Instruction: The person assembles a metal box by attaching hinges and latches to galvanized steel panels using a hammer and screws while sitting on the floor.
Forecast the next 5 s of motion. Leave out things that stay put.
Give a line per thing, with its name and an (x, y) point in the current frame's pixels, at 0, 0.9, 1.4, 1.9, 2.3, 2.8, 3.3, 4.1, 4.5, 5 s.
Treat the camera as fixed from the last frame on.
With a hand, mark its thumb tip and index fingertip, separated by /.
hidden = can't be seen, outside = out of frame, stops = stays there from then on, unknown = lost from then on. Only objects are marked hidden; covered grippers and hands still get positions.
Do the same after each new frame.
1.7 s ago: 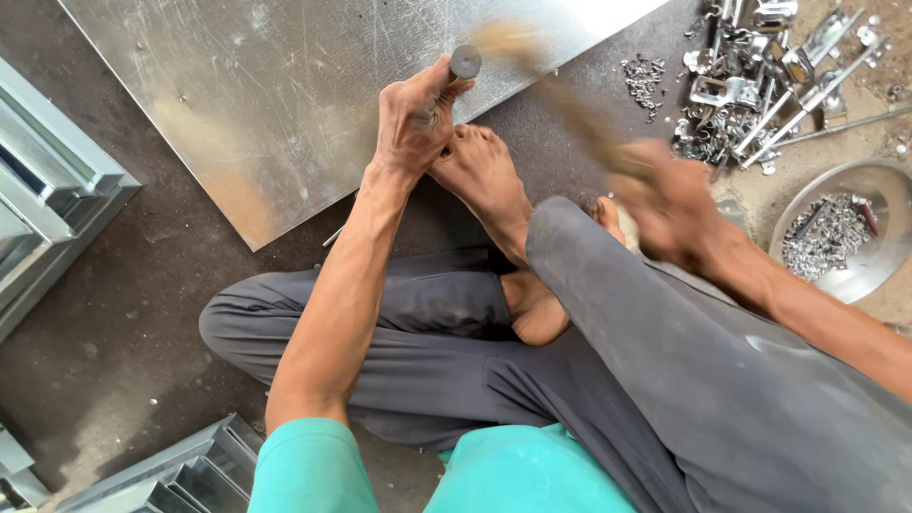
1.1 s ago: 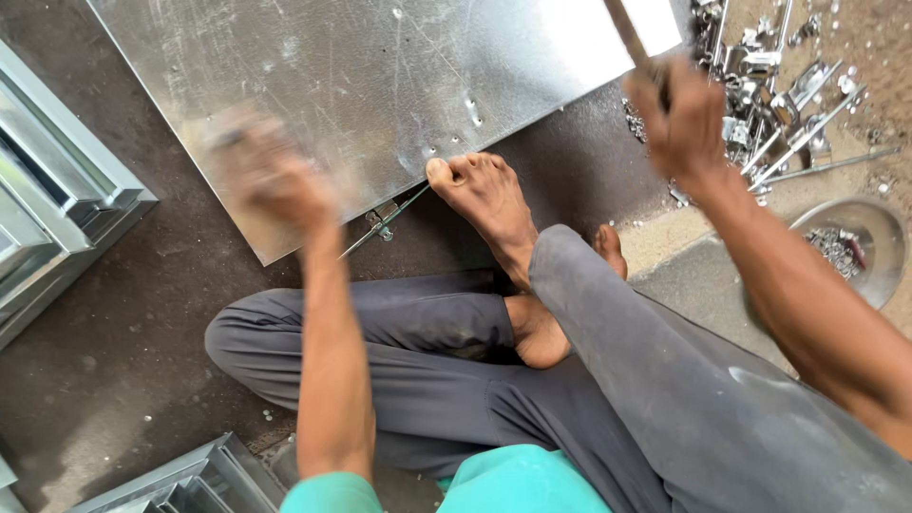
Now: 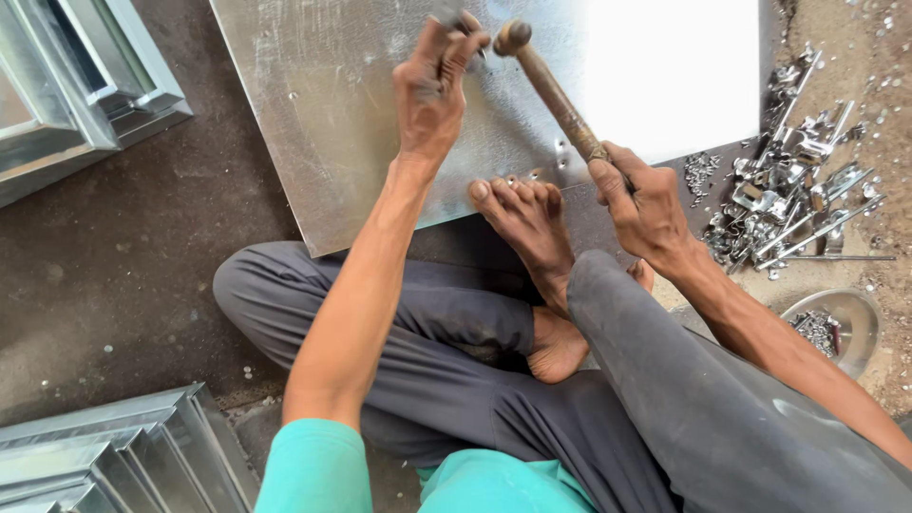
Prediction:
wooden-handled hammer: (559, 103) (608, 80) (601, 98) (653, 80) (577, 103) (657, 236) (649, 234) stops
slim steel punch: (460, 29) (469, 20) (516, 30) (474, 28) (490, 56) (477, 242) (489, 267) stops
small shiny metal bracket: hidden hidden hidden hidden hidden hidden (423, 218) (433, 237) (350, 251) (495, 182)
left hand: (467, 39)/(467, 26) (484, 35)/(486, 31) (516, 48)/(516, 16) (479, 35)/(478, 29) (489, 65)/(489, 48) (469, 250)/(463, 226) (445, 219)/(409, 174) (432, 238)/(426, 214) (334, 257)/(334, 226) (498, 204)/(495, 186)
right hand: (598, 166)/(595, 147) (631, 166)/(616, 153) (669, 173)/(648, 154) (666, 175)/(640, 165) (637, 184)/(622, 161) (682, 273)/(695, 256) (691, 166)/(691, 137) (689, 138)/(693, 136) (709, 142)/(716, 144) (572, 190)/(573, 180)

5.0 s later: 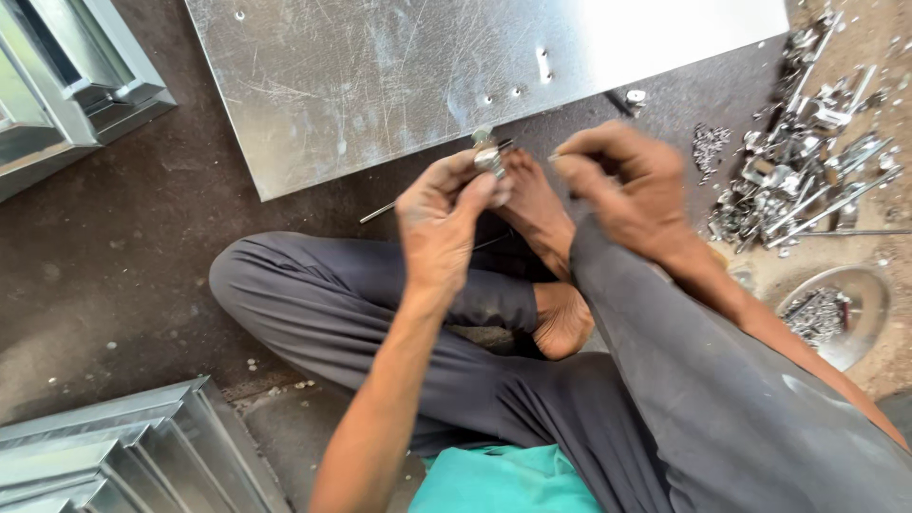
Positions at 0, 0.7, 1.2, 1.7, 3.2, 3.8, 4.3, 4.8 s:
galvanized steel panel with punched holes: (463, 43) (463, 43) (463, 43) (463, 43) (477, 1) outside outside outside
small shiny metal bracket: (487, 155) (508, 155) (527, 144) (537, 112) (508, 93) hidden hidden hidden
dark steel anvil block: hidden hidden hidden hidden hidden (474, 198) (474, 198) (491, 115)
left hand: (491, 179)/(488, 160) (504, 181)/(502, 160) (513, 169)/(514, 142) (516, 131)/(523, 105) (516, 176)/(512, 172) (634, 147)/(639, 102) (407, 105)/(409, 103) (487, 45)/(494, 58)
right hand: (569, 163)/(569, 153) (551, 151)/(550, 140) (540, 142)/(537, 132) (550, 109)/(552, 98) (529, 104)/(519, 67) outside (562, 16)/(565, 29) (572, 62)/(530, 60)

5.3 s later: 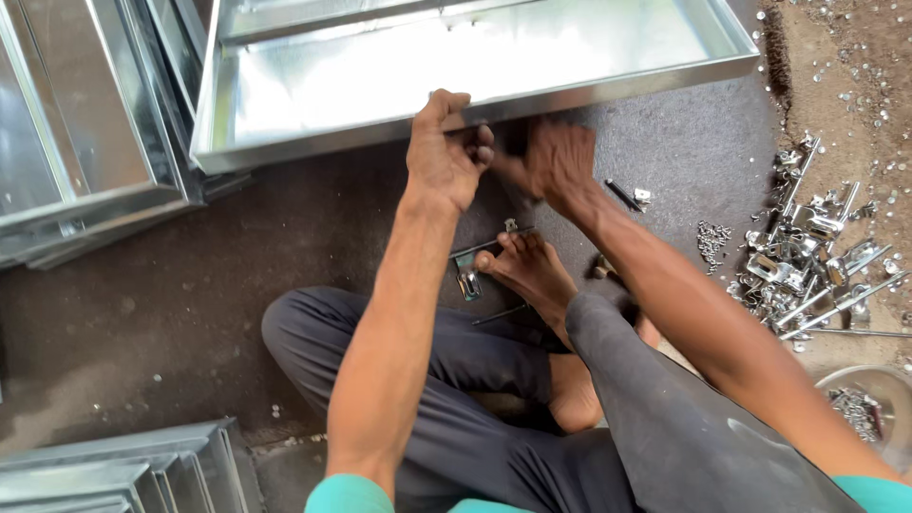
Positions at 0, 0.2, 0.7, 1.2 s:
wooden-handled hammer: (607, 275) (607, 275) (607, 275) (630, 291)
galvanized steel panel with punched holes: (470, 43) (449, 52) (439, 126) (455, 125)
left hand: (454, 99)/(461, 105) (455, 124)/(462, 134) (484, 210)/(480, 213) (481, 214)/(480, 205)
right hand: (481, 167)/(527, 133) (523, 143)/(543, 146) (604, 164)/(602, 181) (635, 276)/(644, 266)

